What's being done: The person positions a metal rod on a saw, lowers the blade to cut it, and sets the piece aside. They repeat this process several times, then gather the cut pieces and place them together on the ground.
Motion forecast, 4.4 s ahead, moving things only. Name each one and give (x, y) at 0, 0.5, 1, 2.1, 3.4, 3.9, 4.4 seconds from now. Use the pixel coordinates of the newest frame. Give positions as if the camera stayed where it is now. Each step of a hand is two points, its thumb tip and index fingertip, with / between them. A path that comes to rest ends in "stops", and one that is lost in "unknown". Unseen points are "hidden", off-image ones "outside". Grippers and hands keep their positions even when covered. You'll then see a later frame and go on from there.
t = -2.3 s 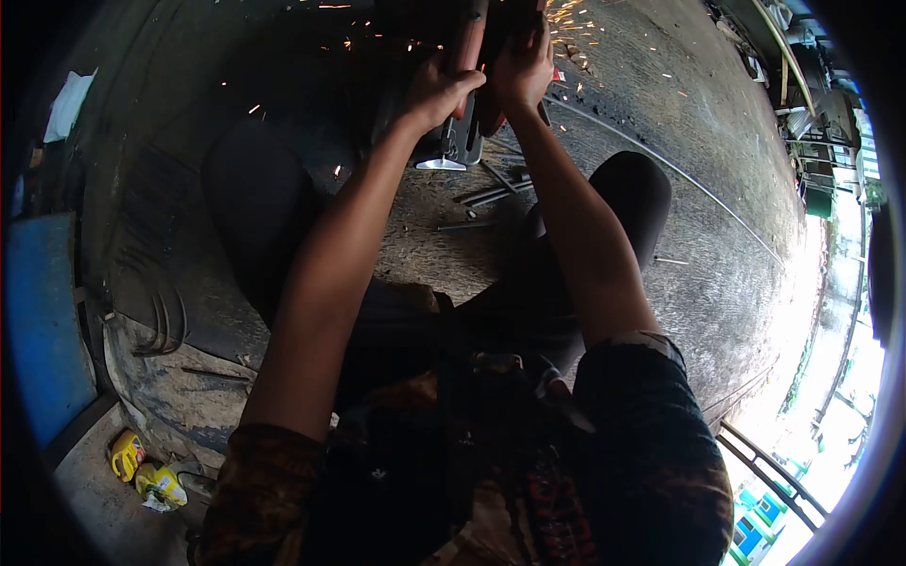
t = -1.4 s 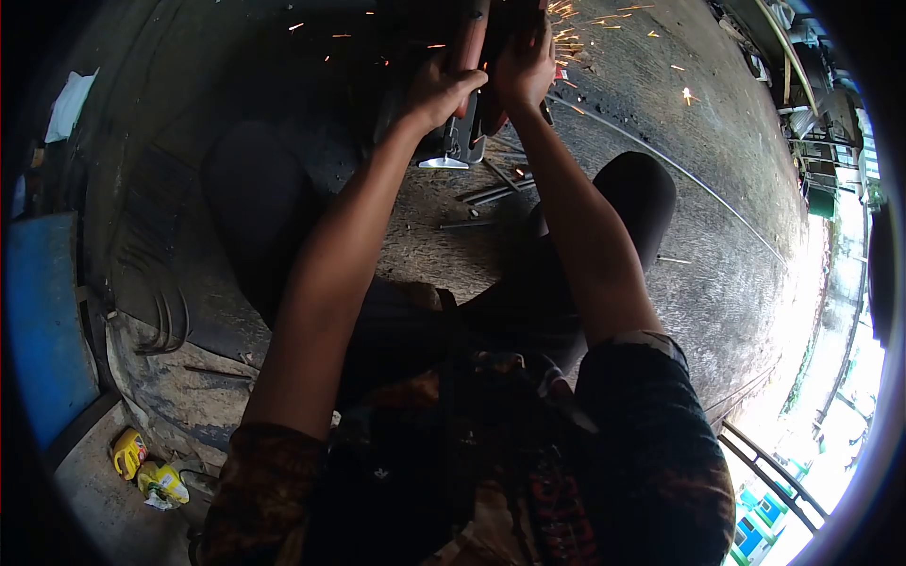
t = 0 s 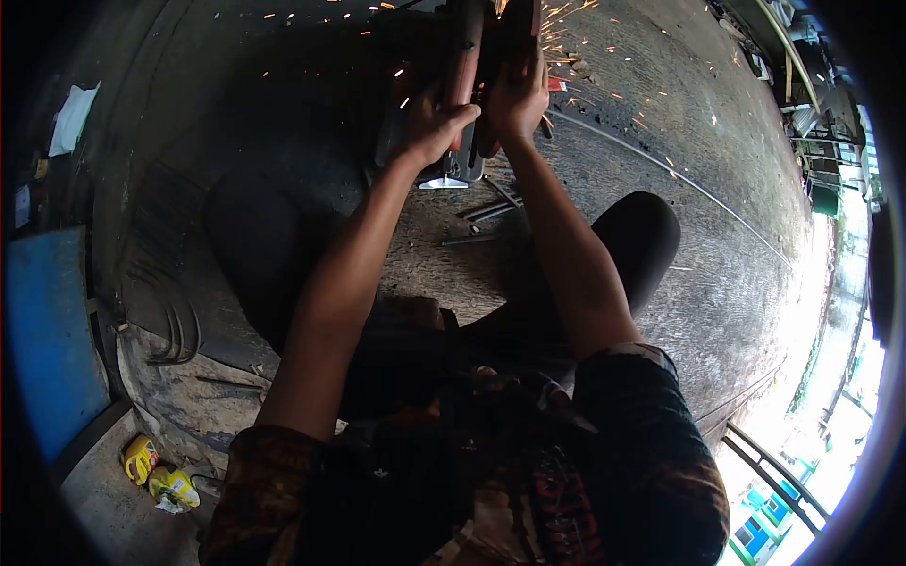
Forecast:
red chop saw head: (481, 62) (481, 59) (480, 59) (479, 63) (479, 65) (474, 74) (489, 39)
left hand: (480, 110)/(462, 91) (480, 110)/(464, 91) (482, 109)/(464, 89) (479, 109)/(463, 90) (479, 115)/(460, 94) (471, 125)/(455, 104) (497, 8)/outside
right hand: (509, 62)/(537, 39) (509, 61)/(534, 39) (510, 61)/(535, 39) (507, 65)/(534, 40) (508, 67)/(533, 42) (498, 80)/(527, 55) outside

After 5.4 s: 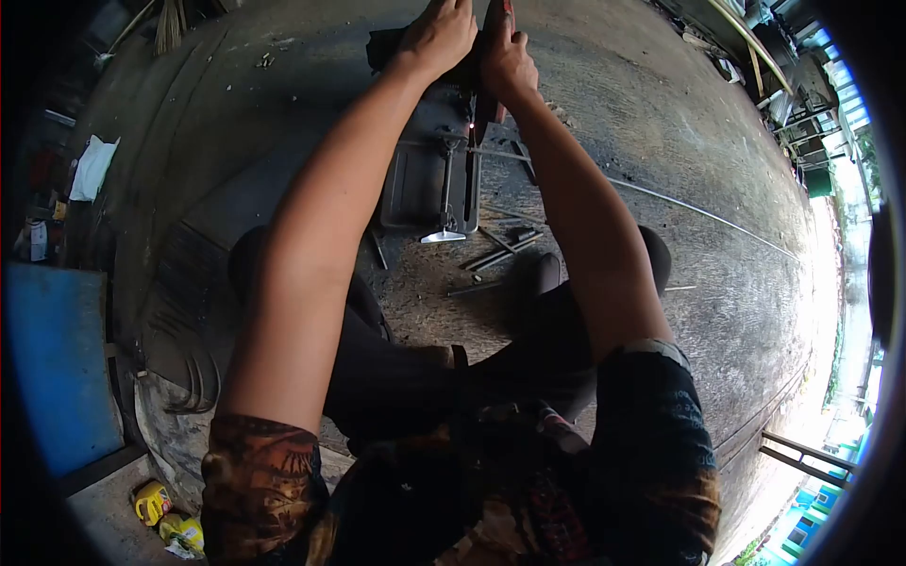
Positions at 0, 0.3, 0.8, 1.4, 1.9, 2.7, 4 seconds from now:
left hand: (455, 32)/(457, 7) (463, 16)/outside (478, 34)/outside (399, 217)/(398, 192) (405, 229)/(410, 211) (396, 231)/(397, 217) (394, 232)/(397, 216)
right hand: (481, 39)/outside (487, 29)/outside (487, 29)/outside (425, 219)/(430, 213) (435, 232)/(436, 236) (431, 242)/(444, 235) (455, 242)/(467, 235)

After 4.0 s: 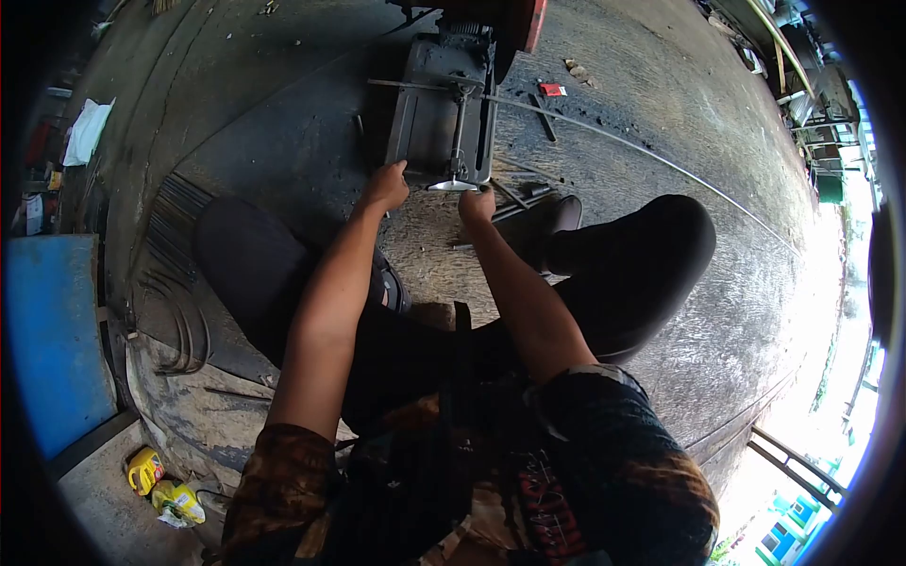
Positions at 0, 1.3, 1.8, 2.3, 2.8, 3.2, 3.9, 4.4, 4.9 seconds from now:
short metal rod: (426, 88) (426, 88) (426, 88) (426, 88) (414, 85) (392, 92) (405, 121) (444, 133) (501, 135)
left hand: (400, 176)/(404, 160) (402, 167)/(404, 151) (396, 169)/(399, 154) (376, 154)/(375, 144) (351, 129)/(350, 110) (347, 139)/(340, 118) (339, 144)/(337, 111) (405, 168)/(415, 117) unknown
right hand: (466, 191)/(478, 185) (430, 249)/(425, 241) (426, 194)/(426, 179) (415, 139)/(415, 133) (398, 98)/(397, 86) (374, 90)/(372, 84) (387, 130)/(380, 117) (440, 147)/(436, 128) (498, 144)/(492, 128)

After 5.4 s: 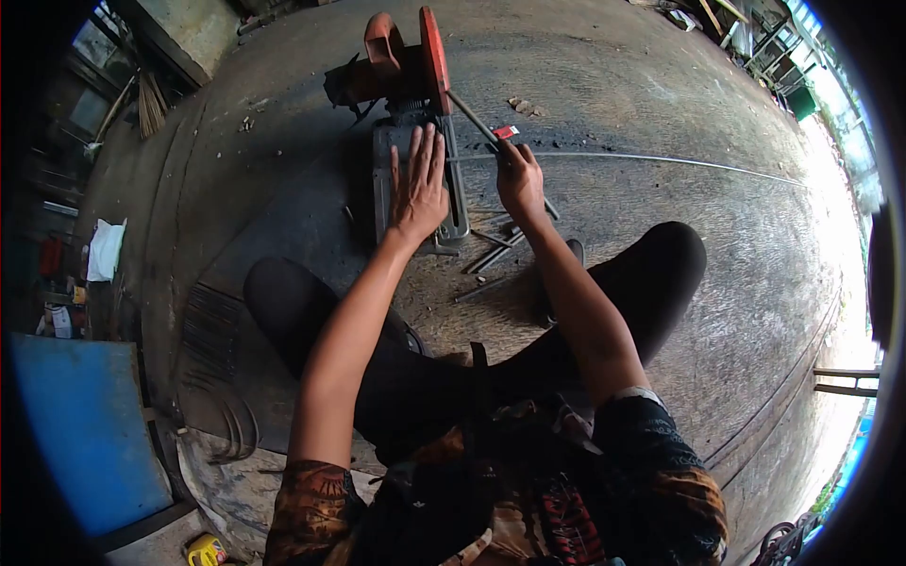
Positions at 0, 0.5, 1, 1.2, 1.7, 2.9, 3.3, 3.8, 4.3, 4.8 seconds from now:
red chop saw head: (399, 68) (399, 68) (412, 72) (405, 70) (402, 76) (414, 80) stops
short metal rod: (505, 151) (507, 158) (501, 175) (496, 184) (486, 194) stops
left hand: (438, 182)/(439, 134) (408, 53)/(406, 15) (415, 65)/(399, 40) (396, 29)/(376, 28) (400, 39)/(395, 47) (422, 58)/(429, 35) (422, 59)/(428, 41) stops
right hand: (502, 155)/(500, 142) (506, 158)/(505, 149) (501, 172)/(498, 171) (494, 179)/(489, 181) (483, 189)/(479, 193) (478, 184)/(479, 198) (480, 185)/(482, 195) (482, 190)/(479, 195) (483, 187)/(479, 191) (479, 183)/(480, 191)

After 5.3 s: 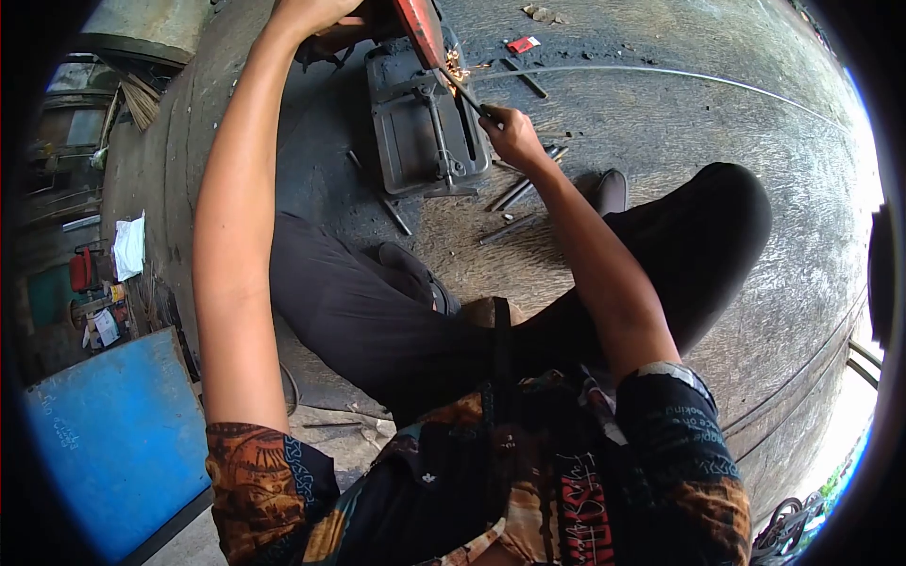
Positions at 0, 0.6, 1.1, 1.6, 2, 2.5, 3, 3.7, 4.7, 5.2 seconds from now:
red chop saw head: (385, 14) (387, 20) (388, 21) (389, 21) (388, 24) (388, 25) (388, 27) (389, 28) (385, 28) (393, 38)
short metal rod: (497, 125) (499, 131) (500, 131) (499, 137) (495, 137) (494, 139) (509, 122) (520, 124) (534, 69) (527, 59)
right hand: (482, 119)/(483, 107) (477, 123)/(478, 113) (486, 115)/(479, 119) (477, 115)/(470, 107) (476, 119)/(467, 121) (471, 125)/(472, 129) (496, 120)/(485, 105) (508, 120)/(487, 104) (512, 69)/(510, 65) (502, 65)/(500, 60)

